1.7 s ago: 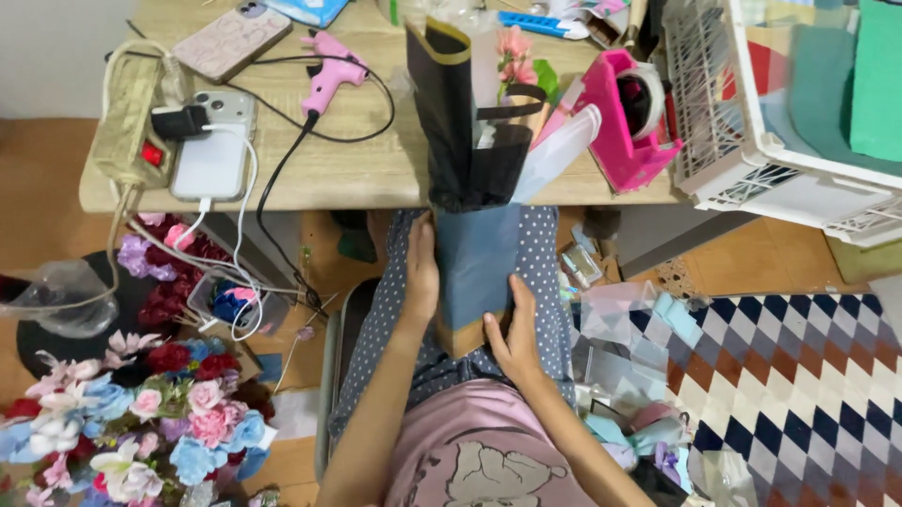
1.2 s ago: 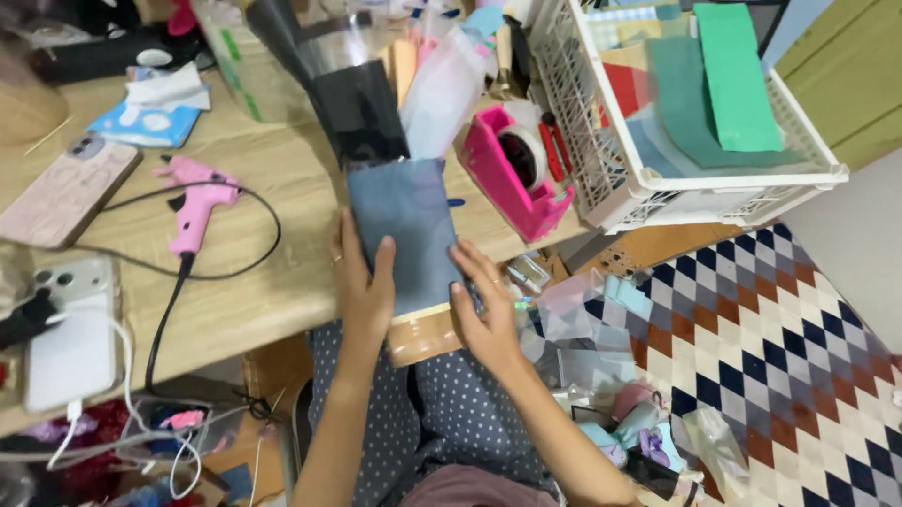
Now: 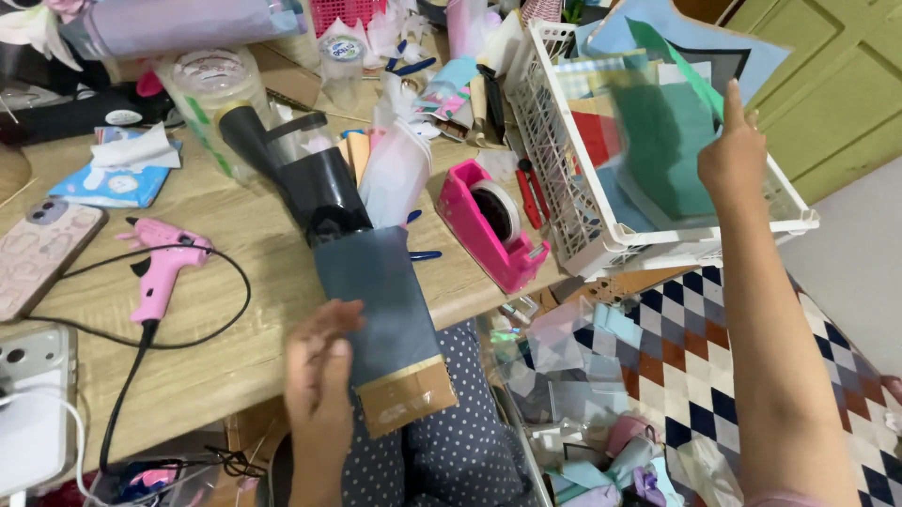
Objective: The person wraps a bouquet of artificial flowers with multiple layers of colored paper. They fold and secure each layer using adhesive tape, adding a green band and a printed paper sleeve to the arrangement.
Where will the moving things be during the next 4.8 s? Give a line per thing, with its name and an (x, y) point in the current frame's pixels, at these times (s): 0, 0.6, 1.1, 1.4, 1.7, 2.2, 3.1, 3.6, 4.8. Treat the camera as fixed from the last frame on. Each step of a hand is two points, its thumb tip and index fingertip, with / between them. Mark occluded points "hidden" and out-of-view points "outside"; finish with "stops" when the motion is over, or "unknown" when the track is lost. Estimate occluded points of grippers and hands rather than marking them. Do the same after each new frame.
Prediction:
paper-wrapped bouquet on cardboard: (355, 239) (355, 239) (355, 239) (355, 239) (355, 239) (374, 253) (370, 267) (376, 270) (365, 276)
bright green paper strip: (684, 68) (430, 337) (321, 402) (370, 401) (396, 397) (410, 395) (410, 402) (423, 402) (407, 417)
left hand: (342, 344)/(341, 305) (503, 430)/(391, 334) (302, 435)/(265, 388) (281, 462)/(303, 411) (319, 444)/(337, 394) (357, 446)/(345, 396) (370, 454)/(344, 403) (382, 482)/(346, 417) (370, 462)/(352, 414)
right hand: (729, 153)/(737, 80) (440, 356)/(392, 314) (374, 408)/(304, 382) (496, 371)/(446, 355) (486, 379)/(454, 358) (457, 392)/(448, 359) (466, 408)/(456, 369) (483, 408)/(468, 370) (464, 420)/(458, 378)

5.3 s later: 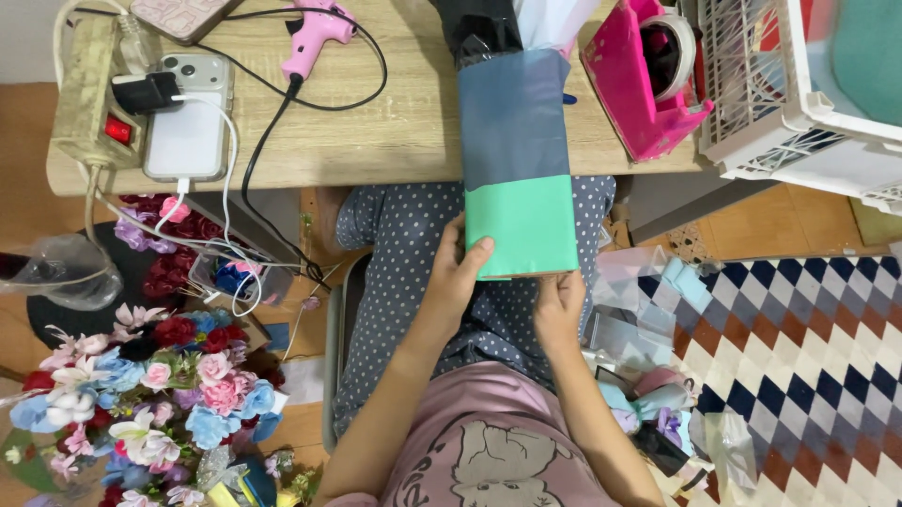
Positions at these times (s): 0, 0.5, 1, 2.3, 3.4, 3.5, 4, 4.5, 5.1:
paper-wrapped bouquet on cardboard: (512, 82) (515, 71) (505, 68) (467, 90) (482, 70) stops
bright green paper strip: (521, 228) (528, 233) (525, 234) (515, 265) (515, 204) stops
left hand: (496, 237)/(478, 209) (503, 245)/(481, 201) (463, 232)/(462, 183) (520, 271)/(449, 189) (509, 201)/(436, 160) stops
right hand: (552, 265)/(546, 245) (613, 300)/(559, 214) (558, 247)/(561, 211) (548, 243)/(548, 223) (517, 227)/(529, 170) (516, 228)/(525, 173) (510, 227)/(522, 186) stops

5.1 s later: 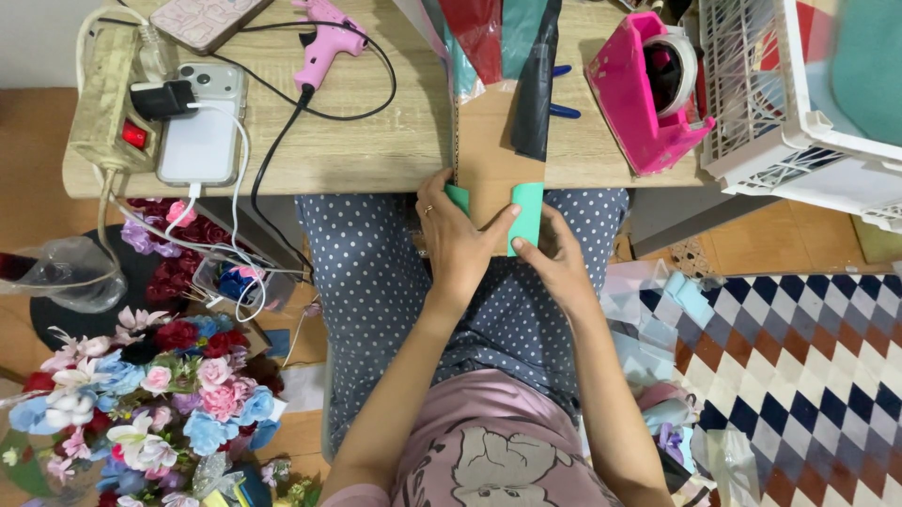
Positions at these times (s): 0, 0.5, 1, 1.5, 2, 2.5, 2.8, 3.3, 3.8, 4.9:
piece of clear tape: hidden hidden hidden hidden (688, 151) (690, 149) (690, 151) (692, 151) (682, 163) (521, 237)
right hand: (510, 238)/(524, 198) (533, 239)/(546, 206) (727, 111)/(724, 110) (703, 116)/(704, 123) (696, 153)/(689, 155) (698, 155)/(698, 159) (702, 156)/(701, 159) (703, 149)/(707, 162) (689, 164)/(686, 172) (519, 232)/(523, 241)

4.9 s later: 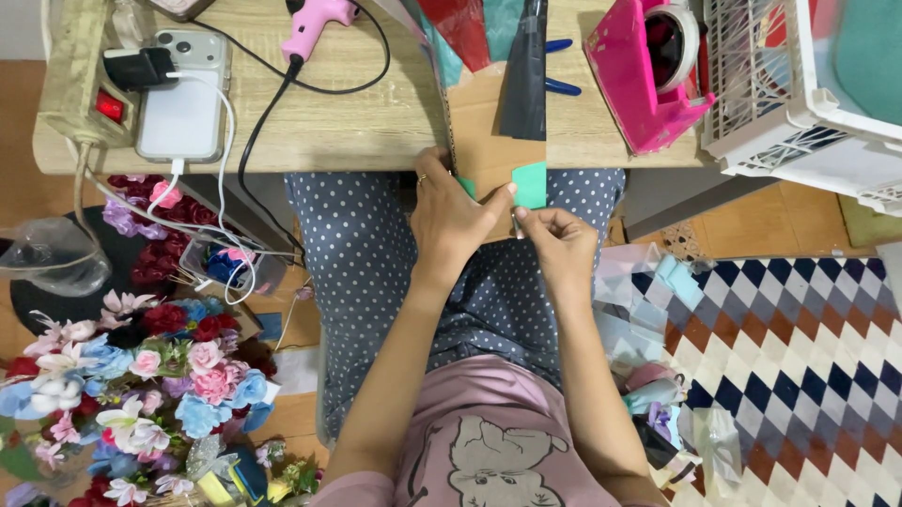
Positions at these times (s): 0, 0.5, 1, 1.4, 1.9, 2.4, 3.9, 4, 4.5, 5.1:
paper-wrapped bouquet on cardboard: (490, 68) (491, 74) (490, 75) (492, 73) (490, 66) (504, 59) stops
left hand: (512, 187)/(443, 155) (511, 192)/(442, 157) (509, 192)/(443, 157) (508, 192)/(445, 157) (509, 188)/(445, 157) (498, 209)/(430, 156) (480, 234)/(496, 195) (475, 231)/(498, 193) (469, 210)/(496, 172) (463, 209)/(486, 158)
right hand: (516, 209)/(519, 219) (512, 202)/(516, 225) (515, 203)/(525, 232) (517, 228)/(536, 252) (535, 209)/(557, 209) (518, 194)/(522, 175) (522, 182)/(522, 174) stops

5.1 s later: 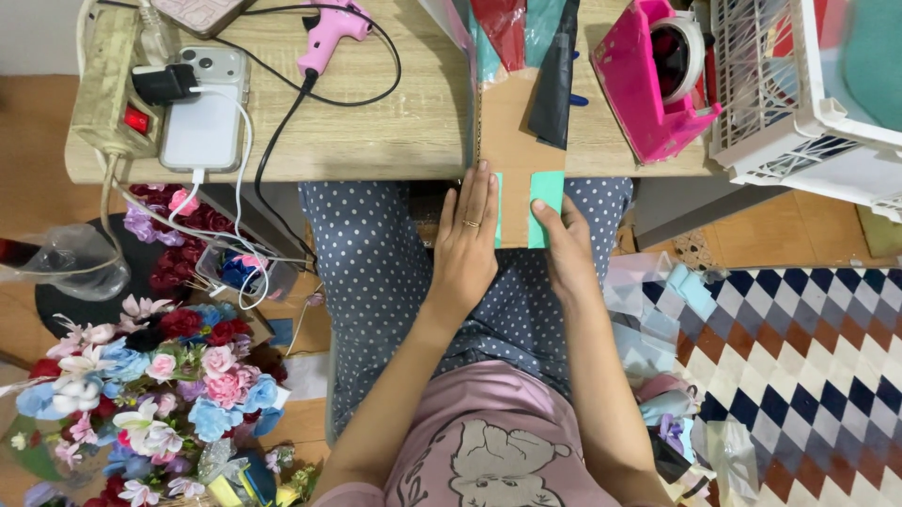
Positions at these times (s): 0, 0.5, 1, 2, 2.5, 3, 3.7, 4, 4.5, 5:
piece of clear tape: hidden hidden hidden hidden hidden hidden hidden hidden (705, 128) (686, 161)
left hand: (473, 222)/(496, 173) (476, 216)/(498, 171) (487, 207)/(500, 168) (494, 248)/(503, 180) (492, 217)/(499, 182) (492, 218)/(500, 187) (498, 233)/(503, 194) stops
right hand: (530, 198)/(534, 182) (635, 183)/(639, 168) (513, 239)/(503, 225) (513, 237)/(503, 232) (513, 240)/(503, 232) (687, 150)/(692, 131) (702, 97)/(703, 113) (700, 102)/(706, 109) (707, 135)/(706, 142) (688, 164)/(685, 167)

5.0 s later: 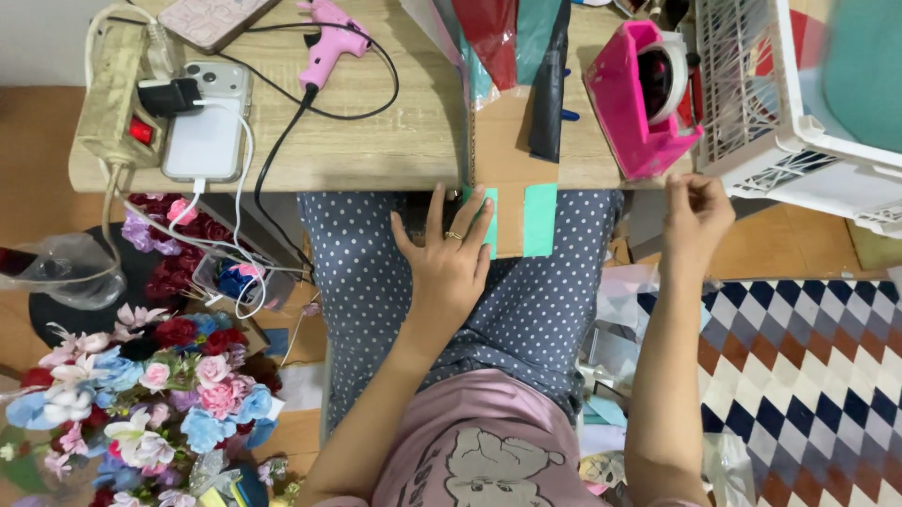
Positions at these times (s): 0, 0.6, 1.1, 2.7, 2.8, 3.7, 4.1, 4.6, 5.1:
paper-wrapped bouquet on cardboard: (510, 87) (512, 98) (519, 100) (503, 72) (503, 72) (575, 8) (535, 34) (542, 14) (548, 11)
bright green paper strip: (536, 220) (535, 211) (536, 211) (517, 230) (517, 230) (605, 175) (576, 212) (592, 179) (596, 167)
gray paper sheet with gold edge: hidden hidden hidden hidden hidden (829, 0) (833, 5) (842, 65) (889, 5)
piece of clear tape: (675, 175) (498, 233) (497, 229) (501, 232) (501, 232) hidden hidden hidden hidden
right hand: (677, 177)/(674, 180) (503, 224)/(500, 234) (498, 220)/(497, 237) (647, 224)/(635, 255) (728, 207)/(704, 241) (797, 71)/(797, 47) (785, 55)/(774, 15) outside/(862, 3) outside

